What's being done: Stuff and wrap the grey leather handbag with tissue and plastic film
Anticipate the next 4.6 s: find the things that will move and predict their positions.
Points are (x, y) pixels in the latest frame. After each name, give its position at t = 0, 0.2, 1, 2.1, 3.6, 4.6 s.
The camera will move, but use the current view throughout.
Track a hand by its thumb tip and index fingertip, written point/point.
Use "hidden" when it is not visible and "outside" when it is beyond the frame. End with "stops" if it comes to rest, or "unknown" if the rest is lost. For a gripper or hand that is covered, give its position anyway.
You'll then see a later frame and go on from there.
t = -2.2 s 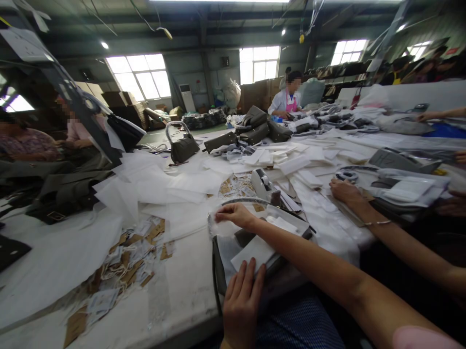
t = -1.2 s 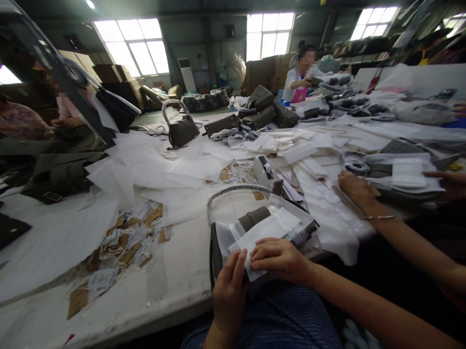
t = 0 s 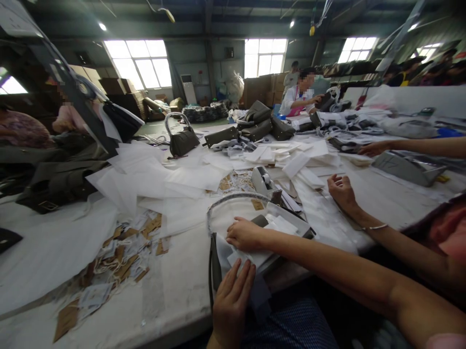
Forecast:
left hand: (246, 287)/(255, 270) (246, 288)/(256, 272) (241, 276)/(249, 262) (245, 275)/(248, 256) (236, 280)/(249, 255) (242, 275)/(248, 258)
right hand: (227, 242)/(232, 245) (232, 245)/(227, 243) (266, 286)/(252, 277) (266, 284)/(260, 286) (257, 285)/(255, 290) (275, 303)/(259, 297)

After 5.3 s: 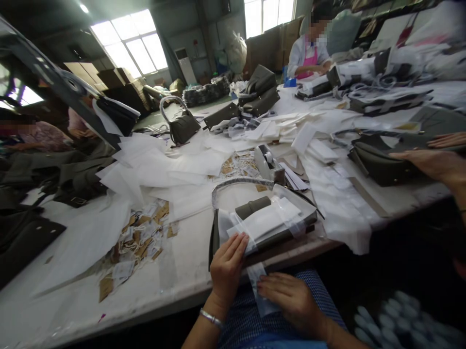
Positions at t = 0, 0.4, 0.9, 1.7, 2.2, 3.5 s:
grey leather handbag: (261, 223) (259, 224) (258, 224) (256, 228) (256, 225) (245, 230)
folded white wrapping sheet: (264, 221) (263, 222) (266, 217) (260, 224) (261, 223) (249, 228)
translucent plastic strip: (261, 288) (253, 257) (245, 243) (245, 241) (246, 242) (238, 242)
right hand: (273, 297)/(257, 295) (256, 254)/(247, 258) (243, 239)/(246, 236) (271, 148)/(272, 152) (273, 147)/(273, 156) (256, 249)/(261, 248)

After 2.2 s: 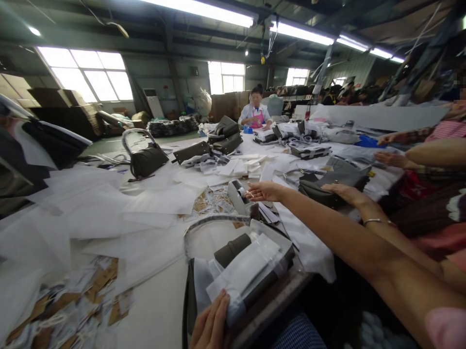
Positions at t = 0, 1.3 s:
grey leather handbag: (239, 271) (230, 283)
folded white wrapping sheet: (244, 269) (235, 280)
right hand: (247, 184)/(247, 193) (251, 311)/(254, 306)

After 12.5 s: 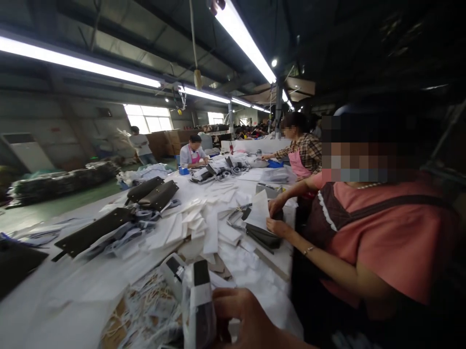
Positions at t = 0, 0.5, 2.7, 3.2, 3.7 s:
coiled strap in plastic wrap: (198, 305) outside outside outside outside
cardboard strip: hidden outside outside outside (226, 330)
right hand: outside/(185, 339) outside unknown

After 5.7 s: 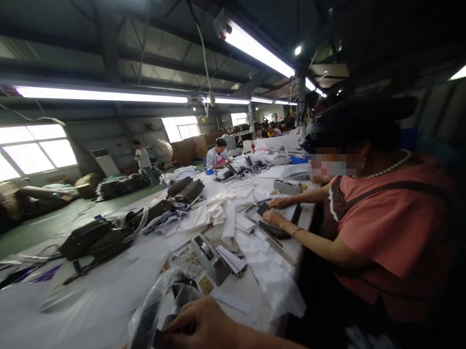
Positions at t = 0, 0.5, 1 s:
grey leather handbag: (175, 305) (161, 332) outside

